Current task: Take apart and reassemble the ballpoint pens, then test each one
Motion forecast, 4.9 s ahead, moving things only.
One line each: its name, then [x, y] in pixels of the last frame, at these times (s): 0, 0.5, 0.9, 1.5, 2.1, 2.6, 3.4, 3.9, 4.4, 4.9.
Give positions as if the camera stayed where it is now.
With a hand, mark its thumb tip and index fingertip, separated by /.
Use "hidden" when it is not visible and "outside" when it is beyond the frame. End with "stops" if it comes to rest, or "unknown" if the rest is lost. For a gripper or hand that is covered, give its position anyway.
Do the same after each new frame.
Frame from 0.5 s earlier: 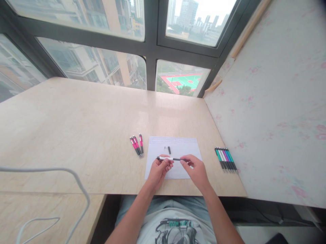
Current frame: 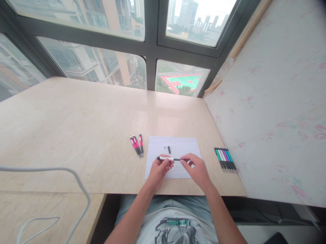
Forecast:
black grip of white pen: [169, 150] [169, 150] [169, 150] [169, 150] [169, 150] [169, 150] [187, 159] [178, 159] [173, 158] [174, 156]
silver tip of white pen: [165, 147] [165, 147] [165, 147] [165, 147] [165, 147] [165, 147] [165, 147] [165, 147] [165, 147] [181, 158]
right hand: [182, 160]/[180, 162] [183, 158]/[181, 166] [182, 159]/[180, 163] [180, 162]/[179, 164] [182, 159]/[182, 167] [174, 152]/[175, 158] [190, 160]/[190, 159] [181, 160]/[180, 160] [169, 150]/[166, 146] [183, 158]/[182, 156]

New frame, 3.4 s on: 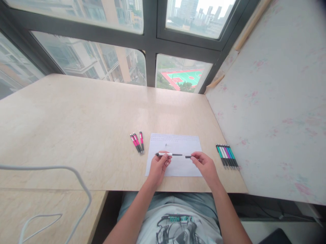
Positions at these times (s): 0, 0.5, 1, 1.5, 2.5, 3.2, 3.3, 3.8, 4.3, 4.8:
white ballpoint pen: [166, 154] [169, 156] [165, 155] [165, 154] [169, 156] [171, 157] [170, 157] [175, 160] [195, 161] [195, 154]
black grip of white pen: [188, 157] [179, 157] [175, 156] [175, 154] [179, 157] [181, 158] [180, 158] [181, 165] [183, 159] [187, 161]
silver tip of white pen: [166, 145] [166, 145] [166, 145] [182, 155] [185, 158] [186, 159] [185, 159] [182, 159] [179, 159] [183, 164]
left hand: [167, 154]/[168, 154] [170, 157]/[170, 156] [166, 155]/[167, 154] [166, 154]/[167, 154] [170, 157]/[171, 156] [171, 157]/[172, 157] [171, 157]/[172, 157] [175, 161]/[175, 158] [173, 160]/[173, 159] [170, 159]/[173, 158]
right hand: [192, 158]/[191, 156] [182, 158]/[181, 157] [170, 148]/[167, 144] [184, 155]/[183, 154] [186, 155]/[183, 159] [187, 156]/[188, 165] [187, 157]/[188, 168] [178, 166]/[178, 166] [185, 159]/[182, 158] [189, 155]/[193, 144]

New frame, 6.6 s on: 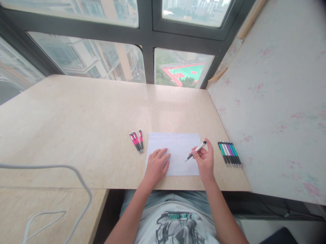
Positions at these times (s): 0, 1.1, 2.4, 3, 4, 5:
white ballpoint pen: [197, 150] [191, 139] [191, 138] [198, 144] [196, 157] [194, 152]
black grip of white pen: [190, 157] [184, 139] [186, 139] [189, 146] [193, 168] [193, 161]
silver tip of white pen: [186, 161] hidden hidden [183, 147] [191, 175] [194, 166]
left hand: [168, 162]/[171, 156] [167, 162]/[172, 156] [167, 161]/[171, 156] [167, 161]/[171, 156] [182, 170]/[186, 167] [172, 161]/[176, 160]
right hand: [194, 151]/[206, 140] [182, 135]/[182, 142] [182, 135]/[183, 142] [192, 137]/[185, 143] [192, 150]/[194, 144] [193, 153]/[192, 149]

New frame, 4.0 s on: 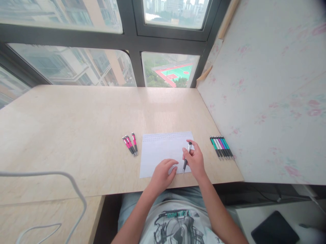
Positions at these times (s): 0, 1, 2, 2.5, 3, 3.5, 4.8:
white ballpoint pen: [187, 155] [187, 149] [209, 147] [202, 148] [212, 146] [211, 145] [213, 148]
black grip of white pen: [185, 165] [187, 158] [201, 154] [208, 153] hidden hidden [216, 153]
silver tip of white pen: [183, 171] [187, 163] hidden hidden hidden hidden [218, 159]
left hand: [176, 169]/[180, 165] [166, 161]/[170, 159] [166, 160]/[170, 158] [166, 161]/[170, 159] [163, 161]/[169, 158] [163, 162]/[169, 159] [159, 159]/[164, 154]
right hand: [184, 148]/[186, 141] [186, 151]/[185, 147] [212, 149]/[211, 149] [206, 151]/[205, 150] [214, 147]/[214, 148] [213, 148]/[213, 149] [191, 150]/[190, 151]

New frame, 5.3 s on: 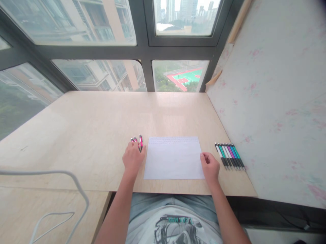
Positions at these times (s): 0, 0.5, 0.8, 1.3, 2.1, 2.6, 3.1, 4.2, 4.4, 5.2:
pink ballpoint pen: [141, 143] [149, 138] [162, 151] [170, 161] [169, 166] [173, 172] [169, 165] [167, 163] [167, 163] [159, 156]
silver tip of pink pen: hidden hidden [172, 161] [184, 162] hidden hidden hidden [183, 163] [182, 164] [179, 154]
black grip of pink pen: [141, 148] [156, 153] [168, 157] [178, 161] [179, 165] [183, 168] [180, 167] [177, 163] [176, 163] [167, 155]
left hand: [143, 146]/[140, 146] [150, 142]/[150, 145] [164, 152]/[164, 153] [174, 162]/[173, 159] [176, 166]/[176, 163] [179, 173]/[183, 170] [173, 163]/[177, 165] [170, 161]/[173, 162] [169, 161]/[172, 161] [161, 155]/[162, 154]
right hand: [202, 155]/[201, 156] [203, 154]/[201, 155] [202, 153]/[200, 155] [208, 153]/[204, 156] [185, 159]/[187, 174] [186, 159]/[189, 175] [185, 162]/[187, 178] [182, 165]/[182, 161] [183, 162]/[182, 166] [180, 156]/[178, 155]

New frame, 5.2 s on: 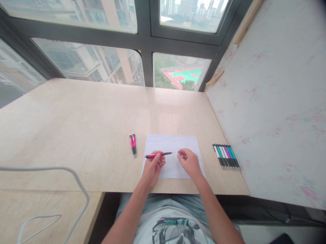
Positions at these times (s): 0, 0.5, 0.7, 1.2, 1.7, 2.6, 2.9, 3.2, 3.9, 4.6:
pink ballpoint pen: [158, 155] [157, 156] [157, 156] [163, 160] [158, 158] [157, 156] [157, 157] [163, 161] [165, 161] [164, 159]
silver tip of pink pen: [178, 153] [164, 146] stops
black grip of pink pen: [167, 154] [166, 154] [166, 154] [171, 160] [181, 154] [167, 148] stops
left hand: [160, 154]/[161, 153] [160, 154]/[162, 153] [160, 154]/[161, 153] [168, 160]/[168, 161] [162, 157]/[163, 156] [160, 155]/[161, 154] [161, 156]/[162, 156] [166, 161]/[167, 159] [166, 161]/[170, 160] [164, 157]/[169, 158]
right hand: [179, 155]/[177, 154] [165, 146]/[163, 145] [167, 147]/[166, 144] [174, 160]/[173, 159] [184, 156]/[183, 154] [173, 154]/[170, 147] [175, 159]/[173, 157] [172, 157]/[172, 173] [174, 155]/[174, 169] [172, 158]/[173, 163]

